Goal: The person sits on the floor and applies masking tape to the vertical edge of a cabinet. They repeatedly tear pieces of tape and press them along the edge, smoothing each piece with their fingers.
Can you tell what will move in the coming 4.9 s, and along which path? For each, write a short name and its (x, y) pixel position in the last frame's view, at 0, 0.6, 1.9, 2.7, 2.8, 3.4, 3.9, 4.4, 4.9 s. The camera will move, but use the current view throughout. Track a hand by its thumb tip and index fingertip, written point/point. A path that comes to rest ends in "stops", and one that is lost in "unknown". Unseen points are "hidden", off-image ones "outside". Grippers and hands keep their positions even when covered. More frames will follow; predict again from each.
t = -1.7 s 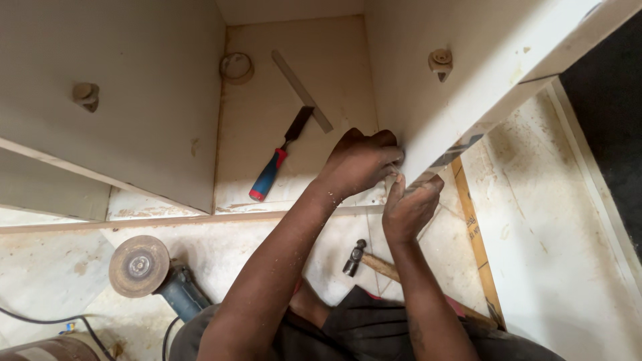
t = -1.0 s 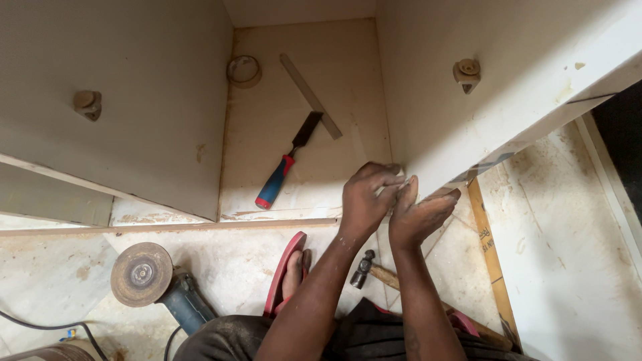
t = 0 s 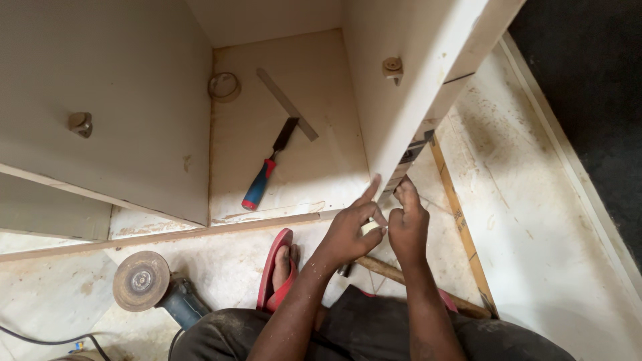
masking tape roll: (371, 227) (373, 226) (347, 183) (343, 175) (342, 174) (349, 150) (352, 141) hidden hidden
left hand: (379, 233)/(378, 226) (383, 236)/(387, 212) (374, 198)/(372, 188) (372, 190)/(369, 185) (372, 189)/(368, 185) (378, 175)/(371, 162) (375, 166)/(371, 156) (383, 163)/(378, 155) (379, 164)/(378, 159)
right hand: (400, 212)/(401, 177) (391, 229)/(394, 212) (411, 174)/(413, 174) (415, 174)/(416, 174) (415, 174)/(416, 175) (392, 170)/(403, 148) (411, 179)/(409, 172) (386, 173)/(415, 170) (387, 163)/(416, 165)

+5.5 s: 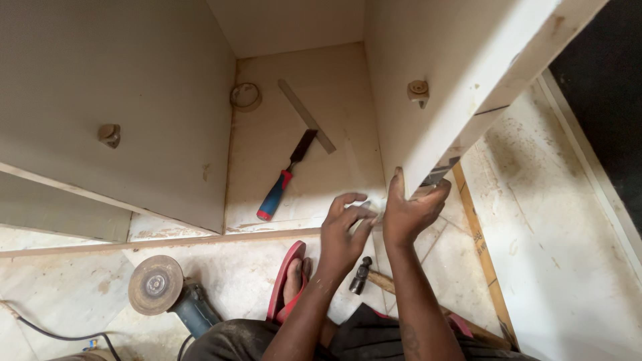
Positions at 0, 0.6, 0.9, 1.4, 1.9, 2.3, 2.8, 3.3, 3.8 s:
masking tape roll: (367, 213) (386, 233) (380, 231) (354, 262) (363, 250) (348, 233) (336, 239) (368, 205) (384, 178)
left hand: (371, 221)/(371, 215) (390, 239)/(391, 235) (388, 235)/(390, 231) (353, 263)/(353, 260) (355, 249)/(357, 238) (343, 238)/(335, 216) (338, 235)/(326, 213) (386, 222)/(348, 179) (410, 198)/(363, 148)
right hand: (395, 174)/(429, 177) (444, 196)/(406, 168) (443, 190)/(399, 159) (433, 206)/(424, 180) (426, 198)/(415, 190) (426, 195)/(418, 178) (421, 204)/(433, 174) (422, 216)/(431, 193) (441, 196)/(465, 166)

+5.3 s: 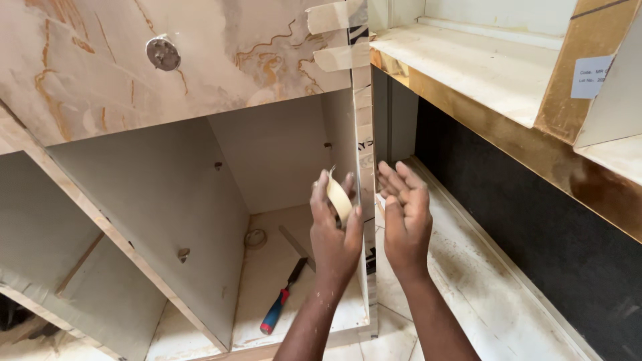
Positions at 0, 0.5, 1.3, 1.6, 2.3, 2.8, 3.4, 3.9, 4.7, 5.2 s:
masking tape roll: (340, 200) (358, 255) (358, 329) (353, 333) (381, 357) (366, 345) (362, 343) (381, 350) (370, 319) (351, 277)
left hand: (355, 210)/(322, 174) (371, 263)/(344, 232) (372, 342)/(346, 303) (374, 355)/(335, 308) outside/(362, 325) outside/(350, 313) (382, 360)/(355, 307) outside/(378, 309) (383, 336)/(365, 283) (369, 295)/(368, 263)
right hand: (392, 198)/(399, 169) (396, 266)/(398, 242) (400, 303)/(397, 305) (392, 318)/(382, 316) (402, 320)/(397, 332) (391, 322)/(387, 318) (411, 310)/(408, 324) (386, 327)/(386, 312) (389, 318)/(390, 312) (399, 286)/(400, 283)

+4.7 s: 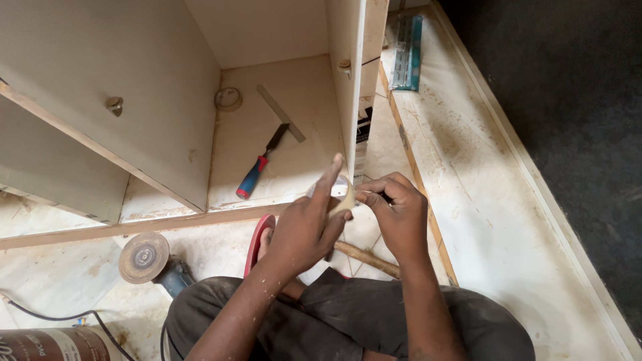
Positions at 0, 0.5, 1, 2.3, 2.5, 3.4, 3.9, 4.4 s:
masking tape roll: (334, 197) (318, 147) (318, 136) (317, 122) (317, 124) (312, 119) (317, 115) (298, 156)
left hand: (347, 216)/(332, 156) (339, 168)/(341, 131) (345, 153)/(342, 124) (342, 139)/(334, 139) (342, 140)/(336, 138) (347, 135)/(341, 126) (347, 126)/(347, 124) (303, 156)/(300, 146)
right hand: (358, 196)/(360, 190) (376, 159)/(378, 156) (383, 144)/(385, 144) (372, 137)/(381, 117) (373, 129)/(373, 115) (360, 142)/(385, 141) (359, 131)/(383, 139) (357, 136)/(389, 139)

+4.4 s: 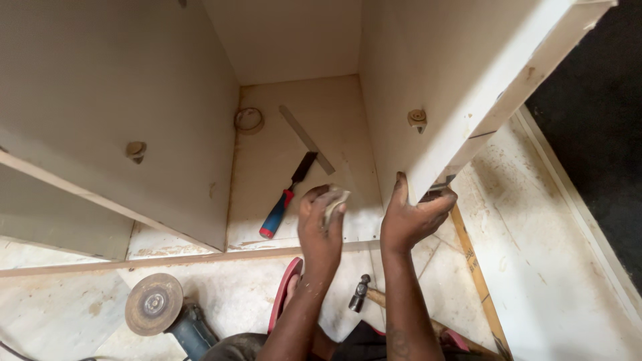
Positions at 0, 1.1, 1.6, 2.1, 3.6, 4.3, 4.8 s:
masking tape roll: (335, 204) (377, 217) (363, 190) (358, 185) (357, 151) (367, 154) (375, 156)
left hand: (342, 204)/(339, 192) (406, 241)/(419, 204) (397, 209)/(395, 194) (393, 204)/(386, 198) (393, 175)/(378, 167) (402, 171)/(399, 156) (395, 175)/(395, 167)
right hand: (399, 176)/(437, 185) (439, 216)/(441, 218) (448, 187)/(449, 187) (449, 186)/(449, 188) (420, 197)/(433, 181) (415, 169)/(446, 177) (407, 158)/(448, 171)

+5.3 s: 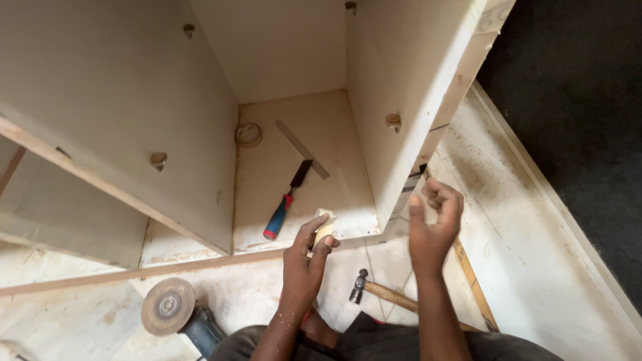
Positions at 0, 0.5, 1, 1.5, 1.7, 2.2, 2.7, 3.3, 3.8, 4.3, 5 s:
masking tape roll: (323, 230) (380, 246) (373, 180) (364, 171) (364, 169) (361, 153) (363, 145) (359, 131) (363, 134) (368, 138) (338, 207)
left hand: (331, 239)/(327, 217) (395, 271)/(383, 213) (406, 198)/(403, 175) (399, 187)/(395, 172) (398, 186)/(393, 174) (394, 169)/(383, 163) (399, 165)/(383, 156) (394, 155)/(385, 136) (396, 148)/(395, 136) (400, 154)/(399, 147) (355, 217)/(354, 206)
right hand: (410, 195)/(429, 183) (392, 247)/(396, 242) (452, 177)/(449, 179) (451, 165)/(450, 169) (452, 162)/(450, 166) (433, 145)/(433, 148) (424, 127)/(419, 119) (408, 162)/(433, 163) (416, 144)/(444, 156) (412, 141)/(436, 163) (407, 141)/(447, 159)

